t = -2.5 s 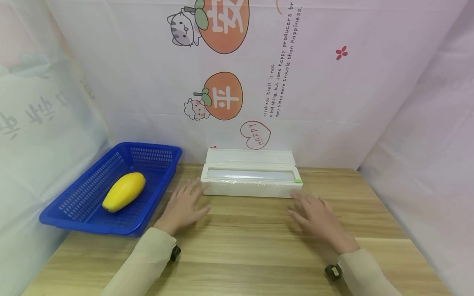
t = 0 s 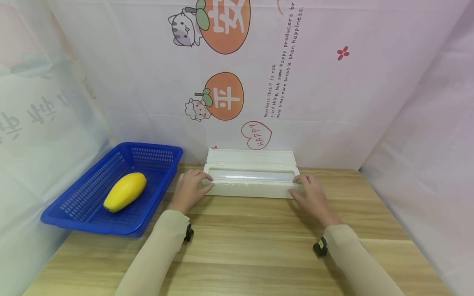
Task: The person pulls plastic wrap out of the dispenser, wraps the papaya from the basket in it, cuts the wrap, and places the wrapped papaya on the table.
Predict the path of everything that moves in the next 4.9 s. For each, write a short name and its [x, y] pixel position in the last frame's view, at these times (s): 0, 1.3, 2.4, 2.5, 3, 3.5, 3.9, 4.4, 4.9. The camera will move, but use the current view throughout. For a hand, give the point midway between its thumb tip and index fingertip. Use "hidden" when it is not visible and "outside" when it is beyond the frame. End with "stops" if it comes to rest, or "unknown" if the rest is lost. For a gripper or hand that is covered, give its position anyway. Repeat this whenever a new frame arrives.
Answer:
clear plastic wrap sheet: [253, 180] [252, 177] [252, 174] [253, 174] [253, 172] [253, 169] [254, 167] [254, 165] [255, 163]
left hand: [217, 183] [217, 174] [217, 167] [217, 167] [217, 162] [216, 158] [215, 154] [215, 149] [214, 144]
right hand: [296, 186] [296, 179] [299, 172] [299, 171] [301, 168] [303, 165] [306, 162] [309, 157] [312, 152]

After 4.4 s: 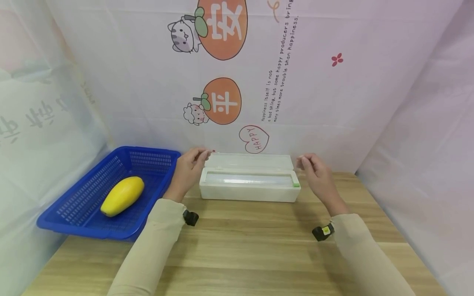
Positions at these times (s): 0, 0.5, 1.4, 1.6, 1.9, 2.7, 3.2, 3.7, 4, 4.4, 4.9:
clear plastic wrap sheet: [252, 168] [253, 166] [254, 161] [254, 159] [254, 157] [255, 152] [256, 149] [256, 147] [257, 146] [256, 147] [257, 152]
left hand: [213, 153] [213, 147] [211, 137] [210, 135] [210, 131] [207, 121] [206, 115] [205, 109] [205, 107] [204, 111] [203, 122]
right hand: [305, 160] [308, 155] [314, 146] [315, 144] [317, 141] [323, 131] [326, 125] [328, 119] [330, 116] [331, 120] [334, 131]

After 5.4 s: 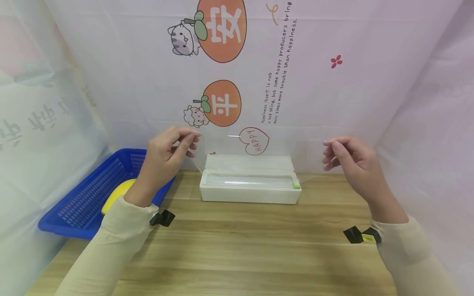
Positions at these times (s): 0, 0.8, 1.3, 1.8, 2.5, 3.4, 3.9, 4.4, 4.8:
clear plastic wrap sheet: [256, 162] [258, 182] [257, 200] [257, 211] [255, 217] [254, 233] [253, 235] stops
left hand: [201, 138] [208, 168] [211, 187] [212, 210] [210, 239] [210, 269] [209, 275] [211, 272] [212, 267]
right hand: [334, 147] [327, 174] [320, 192] [320, 218] [320, 248] [313, 273] [309, 269] [302, 253] [301, 258]

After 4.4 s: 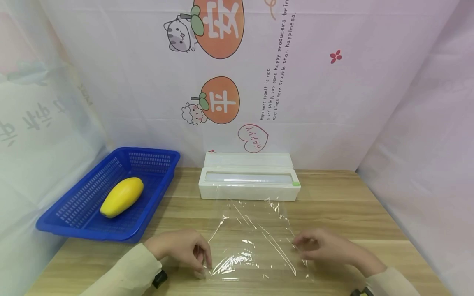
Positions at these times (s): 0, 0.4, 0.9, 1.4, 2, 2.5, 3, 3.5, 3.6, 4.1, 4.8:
yellow papaya: [122, 197] [122, 197] [122, 197] [122, 197] [122, 197] [122, 197] [122, 197] [122, 196] [122, 196] [121, 194] [129, 177]
left hand: [210, 270] [211, 265] [210, 257] [201, 223] [168, 184] [142, 173] [131, 178] [127, 187] [127, 188] [128, 184] [134, 167]

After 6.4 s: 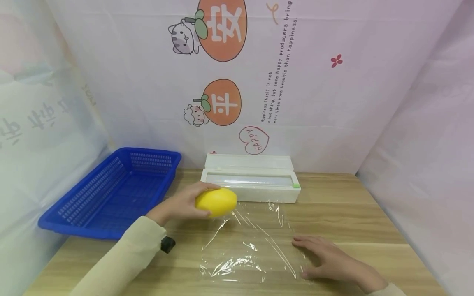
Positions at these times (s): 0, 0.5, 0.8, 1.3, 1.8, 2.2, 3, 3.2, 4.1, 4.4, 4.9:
yellow papaya: [215, 202] [239, 228] [249, 240] [256, 245] [256, 243] [255, 242] [254, 240] stops
left hand: [220, 201] [244, 226] [256, 238] [262, 244] [262, 241] [261, 241] [260, 240] [260, 239] [228, 237] [219, 264] [212, 283]
right hand: [301, 258] [301, 258] [301, 258] [301, 258] [301, 258] [301, 258] [307, 249] [306, 252] [306, 275] [308, 281] [311, 284]

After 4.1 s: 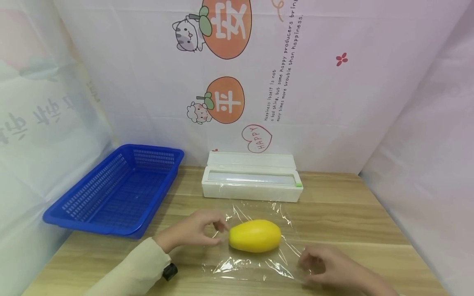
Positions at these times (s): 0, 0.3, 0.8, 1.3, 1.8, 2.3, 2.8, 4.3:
clear plastic wrap sheet: [256, 236] [256, 236] [257, 237] [258, 236] [258, 232] [258, 226] [257, 221] [255, 217]
left hand: [230, 235] [221, 261] [214, 280] [216, 272] [219, 263] [220, 251] [221, 241] [225, 221]
right hand: [308, 274] [309, 280] [313, 283] [313, 278] [311, 265] [313, 250] [311, 242] [298, 226]

